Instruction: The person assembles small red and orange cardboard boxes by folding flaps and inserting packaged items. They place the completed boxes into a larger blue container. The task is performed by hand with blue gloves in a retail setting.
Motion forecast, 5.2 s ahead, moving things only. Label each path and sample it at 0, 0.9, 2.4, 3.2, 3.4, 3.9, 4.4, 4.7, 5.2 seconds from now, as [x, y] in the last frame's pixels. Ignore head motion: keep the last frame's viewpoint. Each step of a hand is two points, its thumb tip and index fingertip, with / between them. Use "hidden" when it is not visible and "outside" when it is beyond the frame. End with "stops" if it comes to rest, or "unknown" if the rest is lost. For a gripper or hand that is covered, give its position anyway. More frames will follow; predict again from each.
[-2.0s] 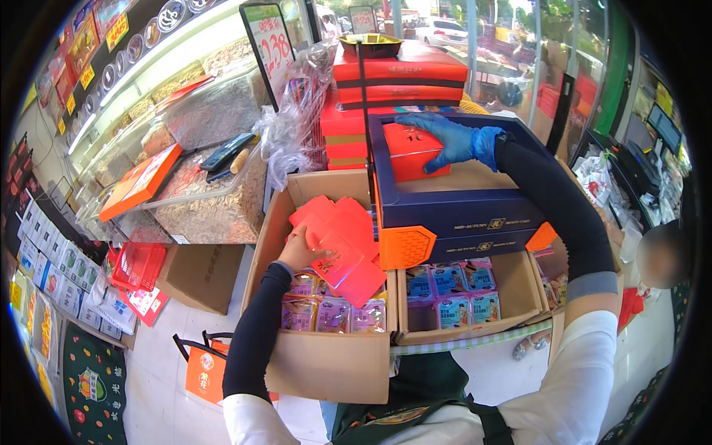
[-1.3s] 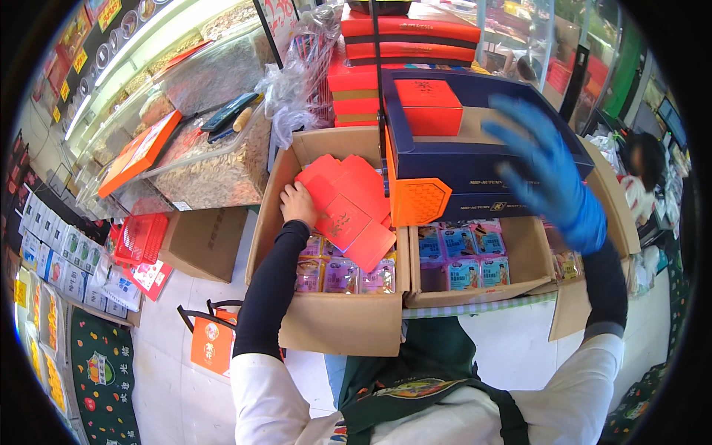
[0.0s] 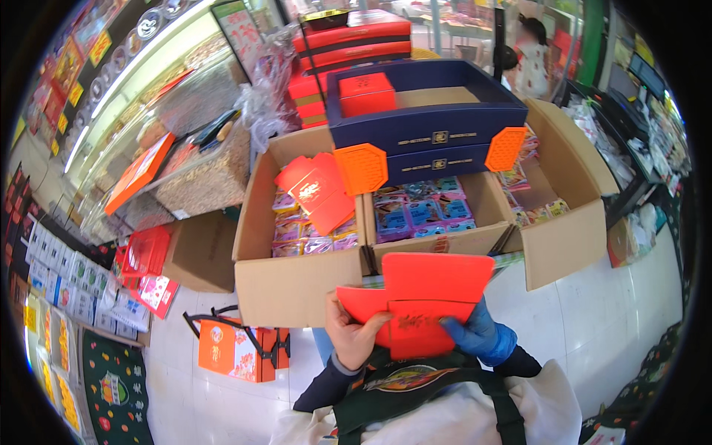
small red cardboard box: [421, 306] [434, 340] [431, 364] [425, 355] [427, 354] [434, 349] [444, 336] [442, 348] [440, 329]
left hand: [388, 313]/[351, 282] [409, 342]/[417, 329] [399, 414]/[454, 312] [401, 406]/[442, 303] [408, 403]/[444, 302] [416, 359]/[440, 295] [431, 345]/[447, 278] [451, 313]/[458, 278] [429, 303]/[431, 282]
right hand: [440, 327]/[443, 290] [458, 333]/[450, 315] [456, 368]/[455, 353] [448, 357]/[450, 346] [448, 358]/[447, 345] [451, 334]/[437, 314] [462, 329]/[451, 292] [461, 339]/[447, 305] [470, 304]/[450, 313]

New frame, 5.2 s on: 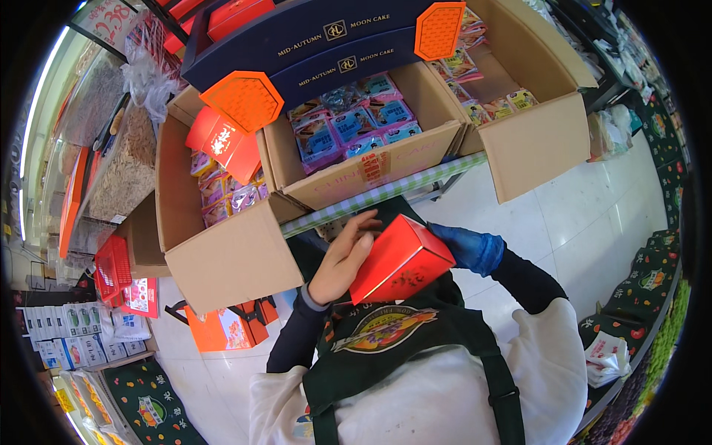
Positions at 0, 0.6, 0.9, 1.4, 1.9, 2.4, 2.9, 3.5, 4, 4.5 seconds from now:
small red cardboard box: [400, 263] [354, 223] [320, 232] [275, 245] [295, 240] [323, 232] [393, 266] [394, 266] [395, 269] [391, 264]
wrapped mooncake packet: hidden hidden hidden [484, 60] [353, 320] [383, 292] [397, 278] [393, 274] stops
left hand: [375, 241]/[374, 210] [334, 262]/[280, 213] [294, 270]/[236, 230] [215, 258]/[231, 225] [228, 250]/[250, 222] [262, 253]/[290, 226] [355, 258]/[389, 261] [363, 257]/[379, 249] [372, 258]/[389, 250] [371, 260]/[379, 252]
right hand: [431, 225]/[411, 237] [471, 78]/[472, 80] [444, 113]/[434, 101] [476, 58]/[476, 37] [371, 283]/[292, 310] [342, 271]/[287, 265] [415, 240]/[392, 214] [412, 246]/[398, 243] [396, 259]/[387, 246] [393, 254]/[386, 245]

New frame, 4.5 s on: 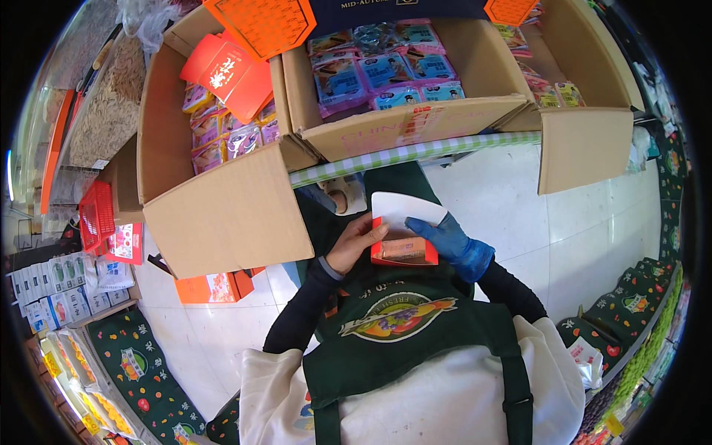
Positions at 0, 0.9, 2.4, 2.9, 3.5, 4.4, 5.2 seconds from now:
small red cardboard box: [405, 235] [403, 247] [394, 282] [394, 280] [409, 265] outside outside
left hand: [385, 228]/[393, 219] [398, 262]/[394, 215] [376, 274]/[389, 252] [383, 295]/[390, 273] [367, 315]/[370, 289] [243, 154]/[242, 141] [237, 140]/[234, 125]
right hand: [409, 224]/[402, 213] [422, 270]/[412, 237] [420, 257]/[408, 257] [418, 290]/[407, 270] [450, 302]/[370, 212] outside outside

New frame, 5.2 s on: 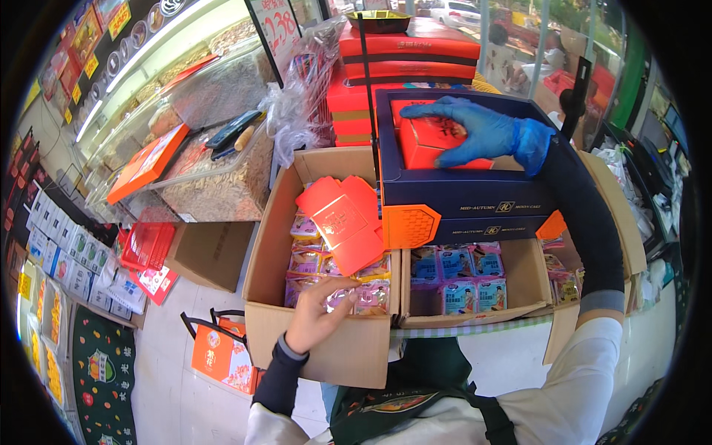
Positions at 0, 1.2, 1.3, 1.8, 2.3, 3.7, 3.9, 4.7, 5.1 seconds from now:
small red cardboard box: [439, 145] [424, 147] stops
small red cardboard box: [343, 220] [334, 206] [326, 197] [310, 342] [434, 380] [444, 381] [438, 391] [438, 410] [430, 406]
left hand: [355, 298]/[354, 285] [330, 216]/[325, 214] [309, 212]/[305, 210] [332, 432]/[339, 384] outside/[416, 406] [435, 386]/[406, 321] [435, 394]/[408, 328] [410, 408]/[417, 397] [401, 399]/[407, 385]
right hand: [440, 163]/[409, 114] [458, 121]/[463, 79] [463, 158]/[462, 105] [367, 376]/[372, 302] [415, 403]/[418, 323] [450, 405]/[468, 359] [448, 402]/[466, 366] [461, 397]/[457, 383] [462, 392]/[460, 363]

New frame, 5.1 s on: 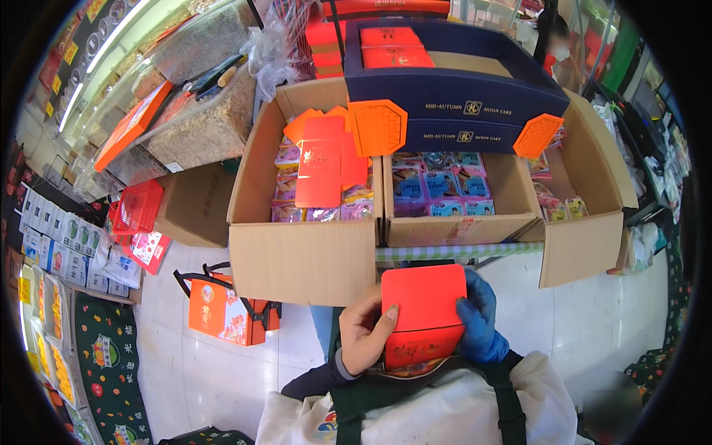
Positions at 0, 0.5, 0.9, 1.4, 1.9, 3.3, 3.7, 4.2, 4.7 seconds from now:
small red cardboard box: [423, 317] [426, 325] [430, 349] [419, 362] [412, 357] [433, 290] [403, 237] [368, 227] [327, 266]
wrapped mooncake packet: hidden hidden hidden hidden hidden hidden hidden [565, 162] [400, 317]
left hand: [391, 313]/[396, 296] [405, 340]/[393, 294] [392, 397]/[425, 303] [391, 409]/[448, 302] [386, 406]/[435, 301] [399, 279]/[388, 226] [355, 240]/[340, 216] [308, 243]/[317, 230] [287, 258]/[311, 242]
right hand: [457, 303]/[450, 272] [456, 323]/[450, 281] [464, 345]/[462, 326] [460, 372]/[462, 356] [443, 357]/[440, 339] [533, 217]/[515, 202] [532, 198]/[536, 192] [570, 176]/[567, 147] [443, 300]/[359, 297]

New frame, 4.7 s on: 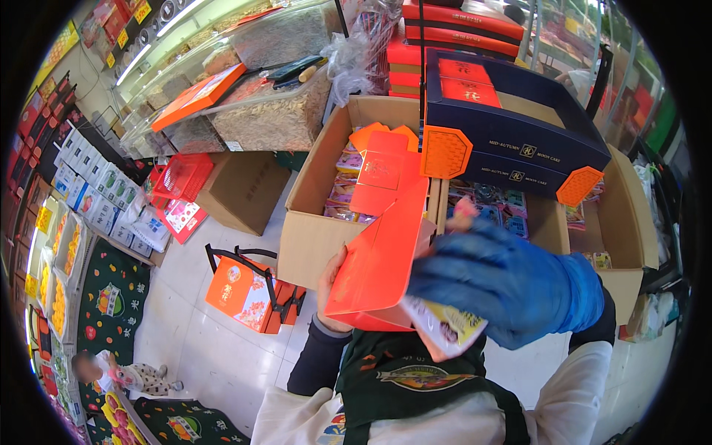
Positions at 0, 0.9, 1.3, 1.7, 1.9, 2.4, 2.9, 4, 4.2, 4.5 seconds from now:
small red cardboard box: [376, 267] [409, 287] [434, 331] [419, 351] [412, 353] [399, 351] [401, 358] [409, 373] stops
left hand: [341, 251]/[367, 242] [343, 298]/[374, 270] [404, 356]/[393, 309] [398, 375]/[398, 333] [387, 361]/[391, 343] [373, 349]/[379, 333] [384, 360]/[380, 328] [390, 357]/[415, 341] [389, 364]/[413, 344] [394, 393]/[410, 334]
right hand: [483, 308]/[421, 286] [449, 292]/[445, 261] [458, 302]/[445, 291] [420, 329]/[411, 316] [422, 330]/[417, 323] [432, 337]/[426, 318] [420, 353]/[411, 326] [432, 359]/[417, 346] [428, 360]/[413, 342] [426, 378]/[413, 338]

